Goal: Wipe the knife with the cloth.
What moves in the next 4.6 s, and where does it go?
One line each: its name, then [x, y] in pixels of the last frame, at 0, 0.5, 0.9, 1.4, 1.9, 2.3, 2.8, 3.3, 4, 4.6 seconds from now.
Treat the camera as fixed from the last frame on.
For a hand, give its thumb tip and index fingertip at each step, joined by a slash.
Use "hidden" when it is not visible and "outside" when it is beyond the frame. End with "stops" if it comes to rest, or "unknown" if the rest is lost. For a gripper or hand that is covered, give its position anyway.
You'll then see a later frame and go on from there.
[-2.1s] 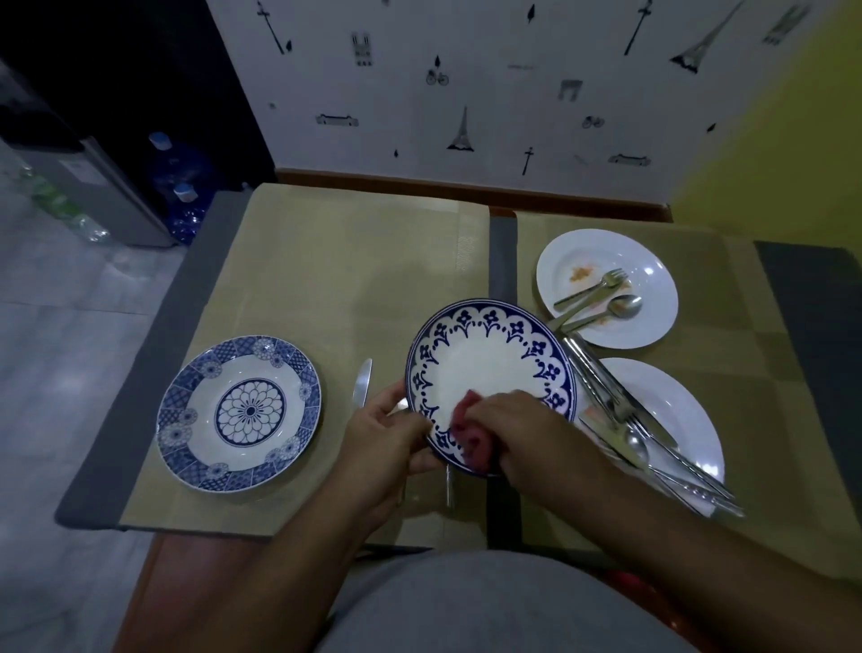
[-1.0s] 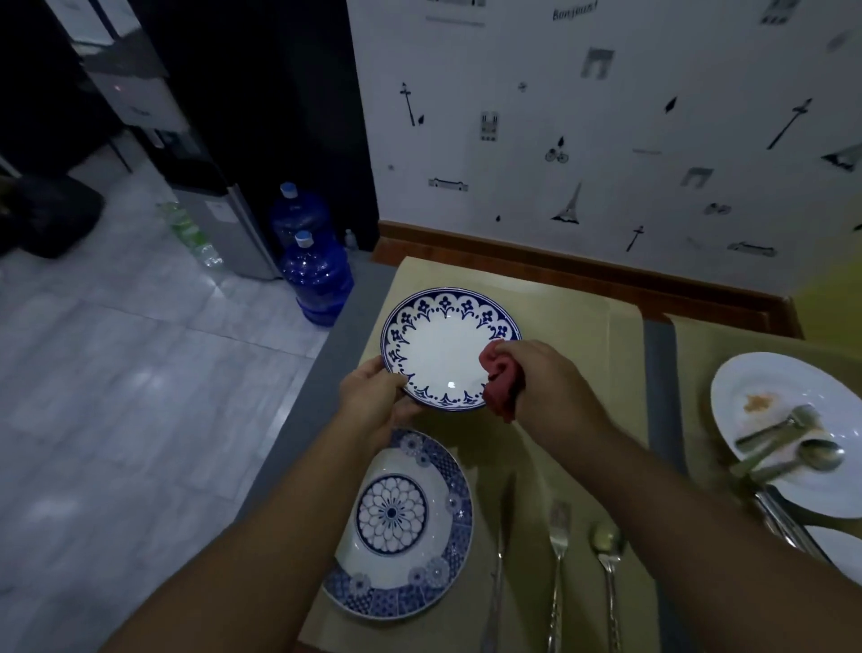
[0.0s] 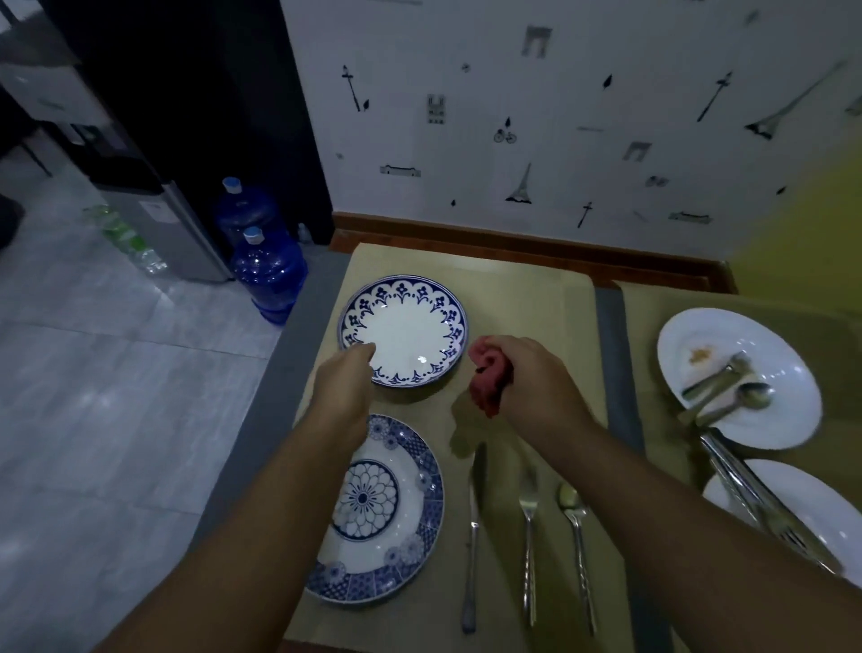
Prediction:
red cloth: [488, 376] [709, 500] outside outside outside outside [823, 591] outside [804, 561] [767, 580]
silver table knife: [770, 505] [770, 505] [770, 505] [787, 519] [787, 486] [808, 511] [771, 565] [743, 565] [754, 566] [730, 569]
left hand: [373, 349]/[374, 347] [624, 467]/[640, 470] [772, 504]/[765, 493] [778, 487]/[775, 474] [782, 467]/[779, 458] [810, 521]/[815, 529] [765, 576]/[784, 579] [754, 590]/[766, 587] [757, 580]/[792, 582] [749, 583]/[765, 579]
right hand: [500, 383]/[477, 348] [721, 511]/[699, 470] outside outside outside outside [835, 622]/[817, 551] outside [817, 584]/[793, 522] [768, 609]/[752, 540]

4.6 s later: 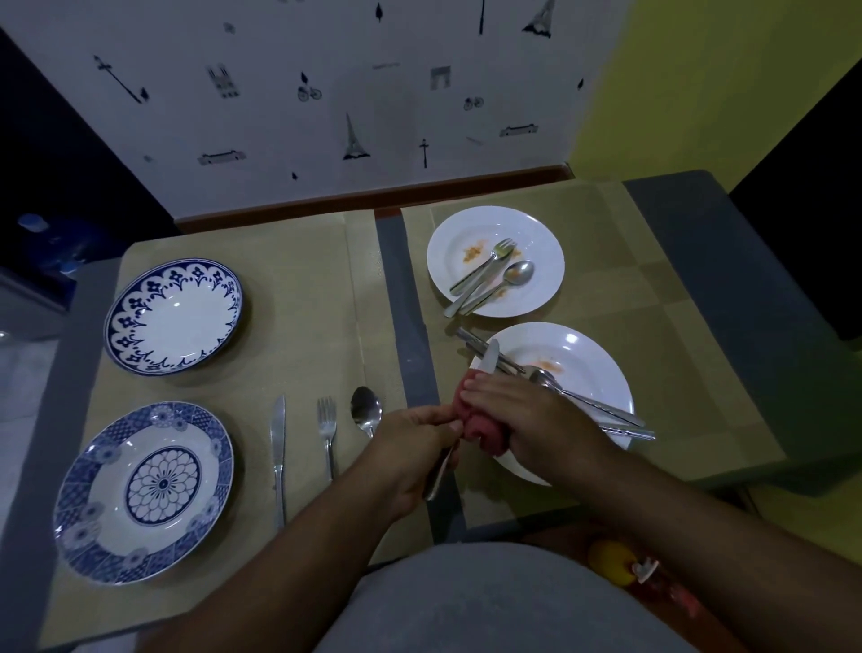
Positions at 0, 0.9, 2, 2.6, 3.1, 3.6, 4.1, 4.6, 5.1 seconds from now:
red cloth: [481, 417] [475, 407] [437, 403] [438, 398] [412, 390] [347, 351] [324, 345] [316, 351] [298, 349]
silver table knife: [461, 420] [418, 421] [403, 418] [393, 409] [363, 399] [306, 336] [309, 327] [293, 323] [279, 325]
left hand: [457, 425]/[473, 417] [421, 419]/[430, 426] [382, 391]/[372, 368] [369, 382]/[354, 365] [353, 375]/[346, 367] [297, 317]/[299, 302] [292, 308]/[287, 300] [296, 382]/[292, 337] [281, 385]/[280, 338]
right hand: [487, 439]/[464, 390] [488, 413]/[457, 378] [448, 412]/[417, 369] [448, 407]/[413, 366] [427, 392]/[385, 366] [363, 355]/[327, 328] [340, 348]/[307, 319] [331, 355]/[301, 333] [313, 354]/[284, 334]

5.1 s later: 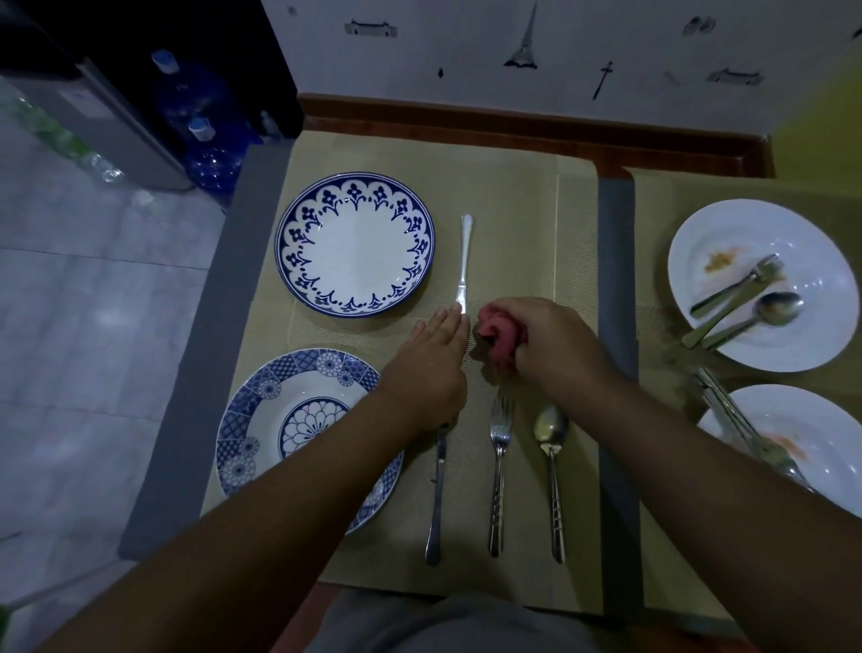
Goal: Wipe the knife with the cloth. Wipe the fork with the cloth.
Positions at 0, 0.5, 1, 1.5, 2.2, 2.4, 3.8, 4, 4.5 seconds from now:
red cloth: [500, 338] [563, 357] [778, 462] outside outside outside outside outside [839, 489]
silver fork: hidden hidden hidden [761, 445] [798, 468] [815, 518] [813, 519] [792, 506] [777, 523]
left hand: [459, 366]/[466, 307] [500, 389]/[508, 327] [693, 462]/[706, 398] [776, 428]/[784, 405] [804, 445]/[796, 448] [823, 507]/[841, 521] [812, 527]/[826, 516] [783, 505]/[800, 497] [787, 531]/[799, 523]
right hand: [517, 349]/[487, 313] [584, 370]/[553, 322] [800, 476]/[770, 419] outside outside outside outside outside [859, 512]/[854, 455]

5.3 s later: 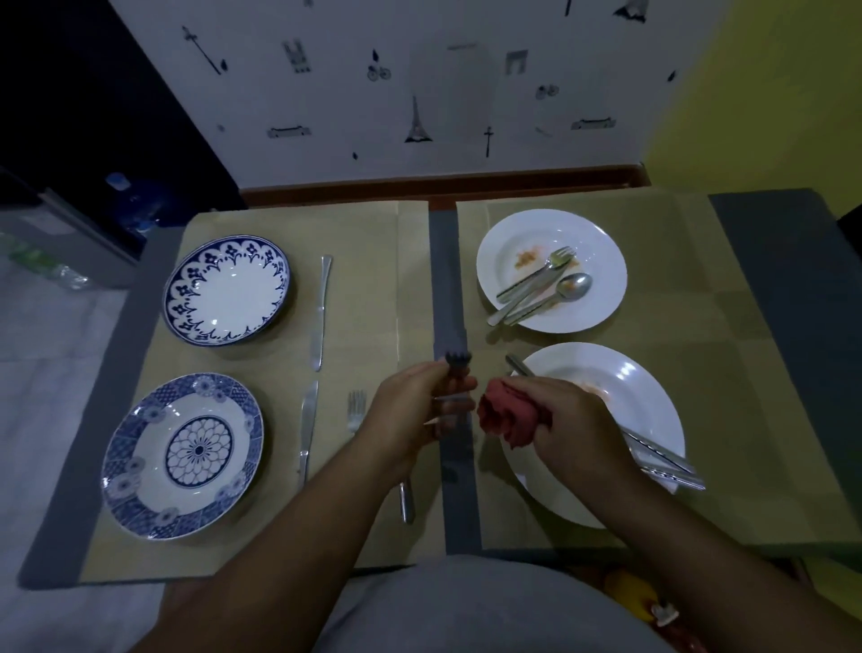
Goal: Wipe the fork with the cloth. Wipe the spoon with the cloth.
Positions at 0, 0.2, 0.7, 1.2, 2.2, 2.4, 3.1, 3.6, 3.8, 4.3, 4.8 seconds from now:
red cloth: [508, 412] [493, 411] [466, 411] [435, 406] [379, 337] [381, 333] [382, 330] [465, 360] [544, 387] [634, 437] [646, 412]
silver fork: [455, 384] [440, 387] [414, 391] [384, 393] [356, 318] stops
silver spoon: [521, 368] [521, 368] [521, 368] [521, 368] [521, 368] [521, 368] [521, 368] [521, 368] [521, 368] [549, 390] [538, 386]
left hand: [455, 364]/[472, 371] [438, 372]/[445, 362] [415, 383]/[419, 370] [381, 385]/[397, 378] [353, 311]/[355, 304] [359, 308]/[357, 300] [364, 343]/[361, 304] [430, 379]/[432, 335] [484, 393]/[491, 386] [549, 385]/[550, 375] [519, 388]/[524, 385]
right hand: [528, 410]/[502, 397] [517, 413]/[486, 387] [493, 410]/[450, 392] [450, 407]/[422, 381] [400, 342]/[372, 311] [401, 338]/[377, 307] [398, 330]/[376, 307] [486, 370]/[463, 329] [567, 401]/[542, 358] [666, 468]/[628, 406] [675, 435]/[650, 379]

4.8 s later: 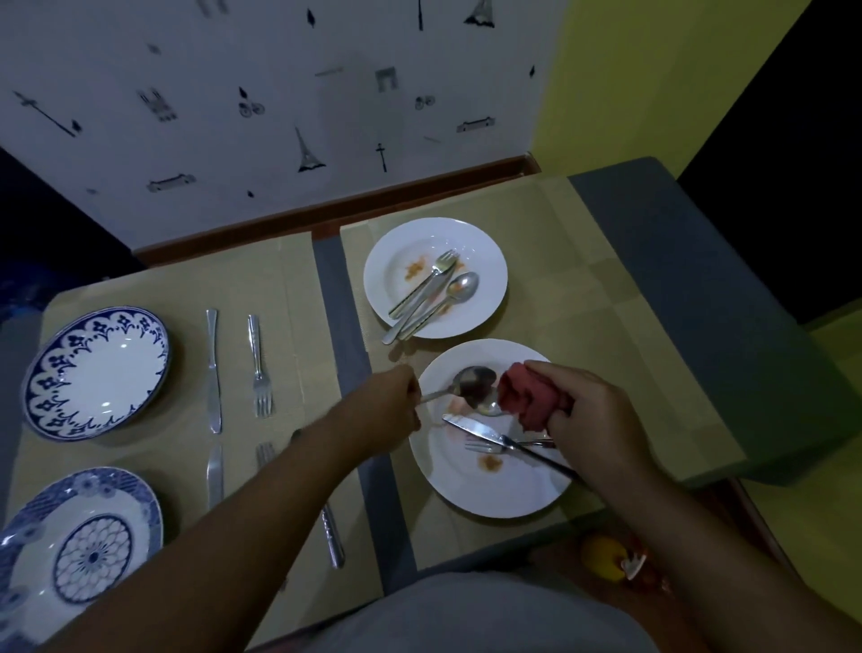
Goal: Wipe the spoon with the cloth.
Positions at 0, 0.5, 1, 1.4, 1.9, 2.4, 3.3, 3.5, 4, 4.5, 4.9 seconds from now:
red cloth: [529, 396] [460, 422] [455, 412] [482, 369] [447, 397] [470, 390] [443, 407] [420, 434] [384, 432] [366, 438] [346, 429]
silver spoon: [438, 393] [440, 437] [434, 438] [430, 429] [425, 437] [423, 442] [389, 460] [360, 438] [331, 444] [310, 419] [300, 421]
left hand: [417, 401]/[423, 397] [437, 435]/[459, 453] [425, 435]/[449, 442] [421, 451]/[440, 446] [418, 452]/[433, 440] [410, 448]/[428, 448] [392, 468]/[397, 473] [363, 442]/[371, 445] [314, 413]/[328, 410] [299, 421]/[300, 399] [295, 418]/[294, 407]
right hand: [558, 411]/[525, 364] [458, 453]/[447, 394] [472, 458]/[451, 408] [498, 389]/[480, 354] [467, 416]/[437, 396] [484, 391]/[458, 374] [464, 408]/[432, 408] [435, 435]/[409, 427] [397, 429]/[369, 414] [381, 439]/[357, 421] [360, 432]/[339, 407]

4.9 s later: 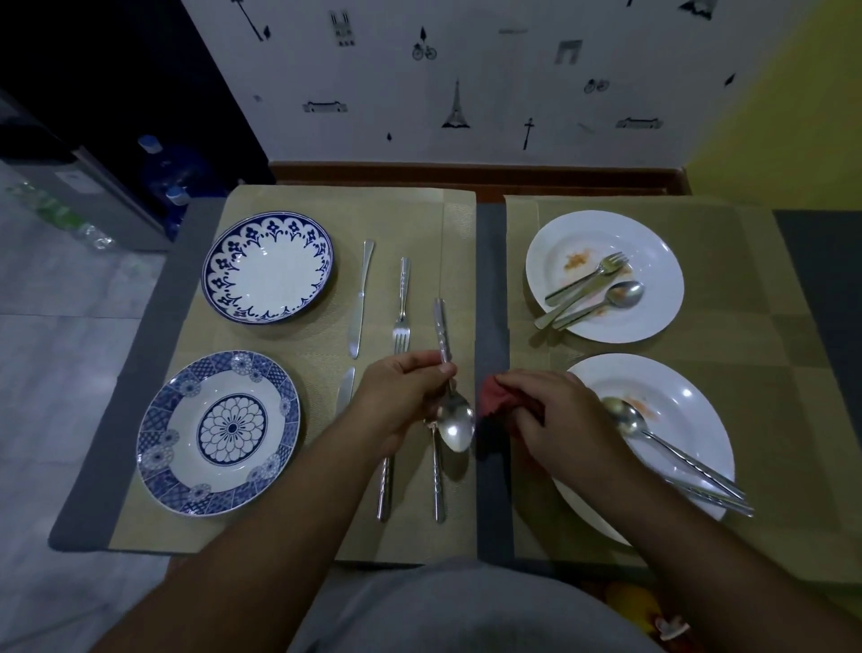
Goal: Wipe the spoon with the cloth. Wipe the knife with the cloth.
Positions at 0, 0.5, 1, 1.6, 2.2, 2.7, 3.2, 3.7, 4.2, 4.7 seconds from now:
red cloth: [500, 401] [489, 358] [484, 356] [618, 416] [728, 479] [758, 490] [675, 443] [633, 436] [657, 414] [655, 421]
silver spoon: [448, 377] [445, 307] [440, 312] stops
silver table knife: [684, 489] [684, 489] [684, 489] [684, 489] [684, 489] [727, 497] [819, 541] [684, 498] [642, 503] [759, 527]
left hand: [453, 373]/[449, 361] [443, 304]/[445, 294] [432, 301]/[425, 286] [549, 408]/[546, 393] [668, 504]/[668, 512] [683, 503]/[688, 515] [670, 485]/[699, 511] [597, 461]/[629, 489] [591, 481]/[602, 488] [650, 500]/[666, 491]
right hand: [513, 409]/[497, 377] [485, 354]/[474, 328] [484, 351]/[473, 322] [624, 401]/[611, 368] [736, 466]/[728, 429] [761, 477]/[755, 437] [689, 449]/[665, 410] [654, 457]/[613, 423] [673, 423]/[648, 379] [672, 464]/[642, 417]

